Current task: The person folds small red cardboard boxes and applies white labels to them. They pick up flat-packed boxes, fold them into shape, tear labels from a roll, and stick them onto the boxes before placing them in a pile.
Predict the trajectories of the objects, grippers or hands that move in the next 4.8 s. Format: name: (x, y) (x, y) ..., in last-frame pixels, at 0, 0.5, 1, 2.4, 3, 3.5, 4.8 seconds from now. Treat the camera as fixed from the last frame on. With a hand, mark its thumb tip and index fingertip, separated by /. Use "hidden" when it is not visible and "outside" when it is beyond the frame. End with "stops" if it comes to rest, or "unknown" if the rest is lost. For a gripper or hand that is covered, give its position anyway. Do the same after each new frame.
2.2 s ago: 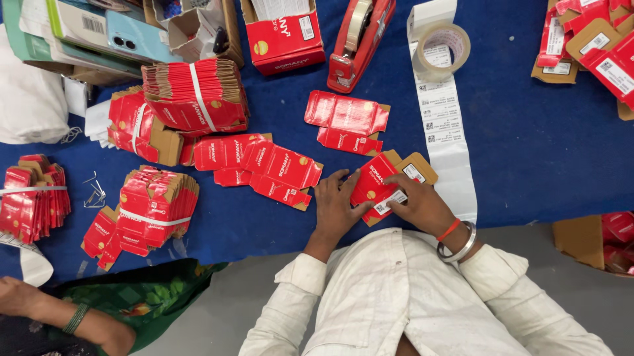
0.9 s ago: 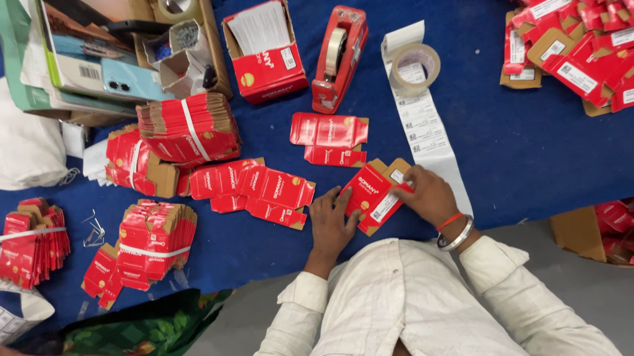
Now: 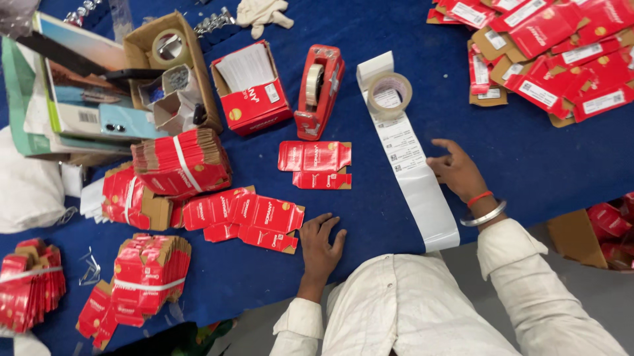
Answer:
small red cardboard box: (270, 223) (266, 230) (289, 232) (365, 218) (365, 217) (363, 221) (525, 34)
small red cardboard box: (315, 164) (315, 164) (315, 164) (315, 164) (315, 164) (315, 164) (331, 201)
white barcode label: hidden (408, 167) (423, 197) (376, 234) (376, 230) (372, 239) (511, 17)
left hand: (344, 231)/(336, 218) (283, 232)/(264, 220) (278, 233)/(246, 210) (337, 244)/(347, 233) (337, 243)/(348, 232) (343, 244)/(341, 231) (317, 203)/(308, 184)
right hand: (427, 164)/(430, 147) (417, 164)/(415, 159) (436, 197)/(434, 195) (375, 234)/(383, 224) (386, 217)/(396, 195) (381, 229)/(389, 208) (406, 149)/(404, 139)

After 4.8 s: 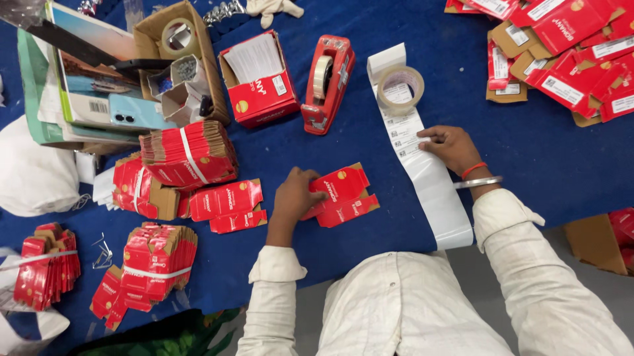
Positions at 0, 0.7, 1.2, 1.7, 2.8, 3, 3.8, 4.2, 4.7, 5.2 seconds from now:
small red cardboard box: (340, 195) (351, 196) (359, 205) (360, 206) outside (587, 13) hidden hidden hidden hidden
small red cardboard box: (229, 206) (229, 206) (229, 206) (229, 206) (229, 206) (229, 206) (299, 204) (339, 214) (350, 216) (347, 208)
white barcode label: (414, 148) (421, 179) (374, 221) (369, 220) hidden hidden hidden hidden hidden hidden
white barcode label: hidden (415, 142) (415, 142) (415, 142) (415, 142) (415, 142) (416, 145) (416, 143) (410, 149) (419, 154)
left hand: (326, 196)/(317, 176) (354, 224)/(332, 184) (347, 220)/(346, 198) (353, 221)/(346, 198) (345, 204)/(343, 199) (309, 200)/(302, 195) (308, 221)/(283, 192) (327, 221)/(298, 186) (323, 209)/(320, 200) (327, 209)/(321, 199)
right hand: (421, 145)/(420, 134) (432, 178)/(434, 174) (375, 219)/(379, 213) (366, 222)/(367, 204) (550, 126)/(527, 123) (466, 154)/(478, 141) (427, 142)/(426, 131) (425, 144)/(424, 131) (419, 145)/(417, 137) (431, 159)/(432, 156)

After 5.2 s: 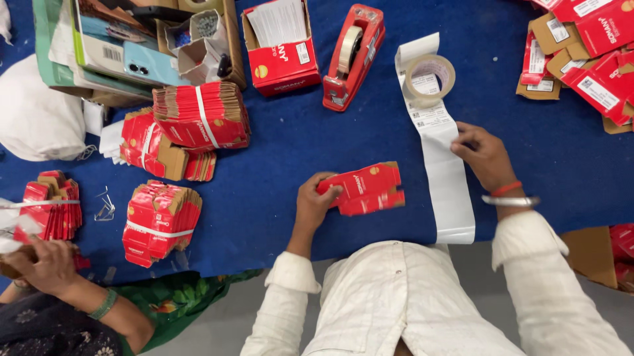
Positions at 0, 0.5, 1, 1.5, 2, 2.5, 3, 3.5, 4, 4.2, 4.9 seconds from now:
small red cardboard box: (363, 189) (374, 189) (370, 188) (373, 189) (374, 190) (393, 191) (399, 199) (393, 199) (400, 173) (396, 176) (398, 168)
white barcode label: (441, 141) (402, 190) (386, 207) (383, 206) (383, 206) (387, 204) (386, 209) hidden hidden hidden hidden
left hand: (340, 188)/(334, 177) (366, 236)/(364, 219) (366, 230)/(362, 216) (366, 230)/(362, 217) (366, 229)/(361, 216) (393, 215)/(390, 163) (394, 224)/(392, 170) (391, 221)/(406, 188) (406, 186)/(369, 149) (384, 183)/(372, 147) (380, 165)/(379, 157)
right hand: (454, 147)/(456, 144) (409, 190)/(414, 185) (386, 205)/(394, 200) (380, 207)/(389, 189) (384, 205)/(405, 168) (396, 194)/(387, 188) (411, 192)/(392, 179) (405, 187)/(400, 185) (390, 182)/(398, 147) (401, 173)/(410, 148) (395, 165)/(399, 151)

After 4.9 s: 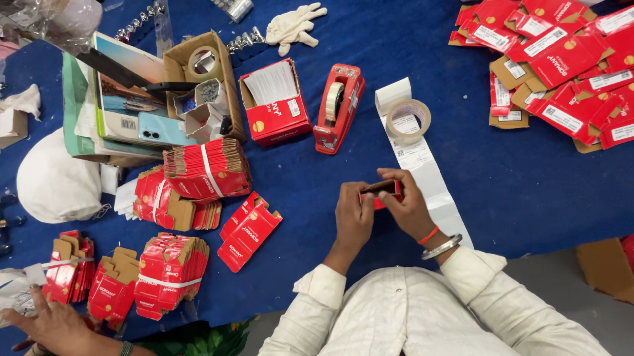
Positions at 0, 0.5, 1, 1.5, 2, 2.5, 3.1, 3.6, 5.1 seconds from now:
small red cardboard box: (380, 194) (375, 186) (368, 193) (366, 196) (369, 198) (371, 199) (374, 212) (561, 48) hidden
small red cardboard box: (250, 231) (250, 231) (250, 231) (250, 231) (250, 231) (250, 231) (250, 231) (257, 223) (330, 209)
left hand: (369, 194)/(367, 187) (362, 183)/(355, 177) (360, 193)/(352, 189) (355, 193)/(353, 187) (352, 196)/(354, 189) (360, 193)/(357, 192) (372, 215)/(360, 194) (300, 214)/(276, 190) (308, 200)/(324, 193)
right hand: (383, 193)/(385, 180) (383, 179)/(376, 173) (380, 182)/(373, 177) (378, 194)/(367, 180) (374, 194)/(365, 187) (369, 194)/(368, 186) (378, 223)/(371, 192) (575, 118)/(547, 113) (419, 151)/(422, 141)

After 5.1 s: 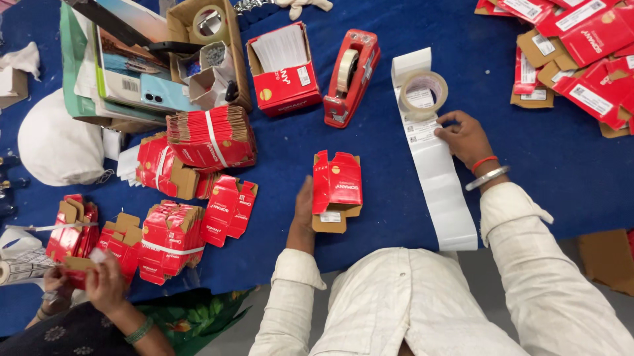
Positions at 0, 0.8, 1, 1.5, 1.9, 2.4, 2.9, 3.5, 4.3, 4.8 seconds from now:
small red cardboard box: (337, 190) (364, 203) (365, 202) (360, 197) (354, 204) (352, 205) (361, 207) (352, 205) (368, 199) (364, 197)
white barcode label: (425, 136) (423, 144) (423, 145) (435, 157) (366, 194) (360, 197) (361, 197) hidden hidden hidden
left hand: (314, 180)/(330, 173) (347, 207)/(338, 184) (348, 207)/(339, 191) (363, 219)/(345, 193) (367, 226)/(350, 214) (369, 227)/(351, 216) (367, 225)/(354, 202) (356, 203)/(346, 185) (377, 221)/(365, 169) (357, 202)/(358, 175)
right hand: (432, 132)/(436, 122) (433, 137)/(430, 131) (434, 138)/(432, 133) (441, 160)/(445, 156) (370, 192)/(376, 184) (359, 199)/(364, 185) (365, 193)/(380, 170) (381, 193)/(367, 169) (364, 223)/(374, 161) (364, 221)/(371, 169)

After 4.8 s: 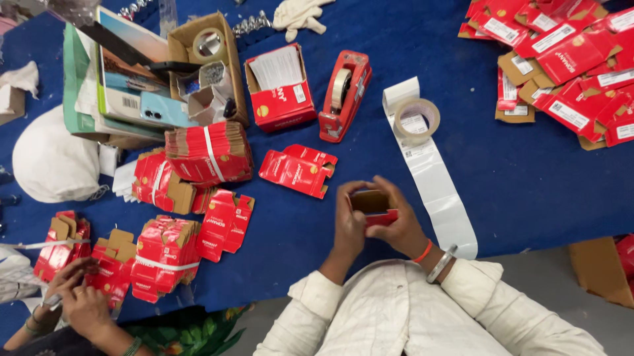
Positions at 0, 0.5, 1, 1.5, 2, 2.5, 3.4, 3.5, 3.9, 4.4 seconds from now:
small red cardboard box: (372, 208) (383, 210) (383, 221) (383, 225) (386, 229) (389, 231) (464, 186) (473, 169) (523, 155) outside
left hand: (361, 213)/(362, 186) (374, 204)/(371, 193) (366, 212)/(356, 199) (374, 221)/(362, 213) (376, 231)/(372, 219) (379, 232)/(374, 225) (369, 205)/(365, 201) (368, 200)/(365, 197) (390, 186)/(387, 183) (522, 195)/(522, 178)
right hand: (368, 232)/(375, 181) (390, 197)/(388, 192) (392, 207)/(386, 201) (393, 214)/(386, 208) (392, 228)/(378, 216) (395, 232)/(398, 223) (482, 180)/(482, 190) (502, 171)/(491, 177) (559, 137)/(547, 159) outside

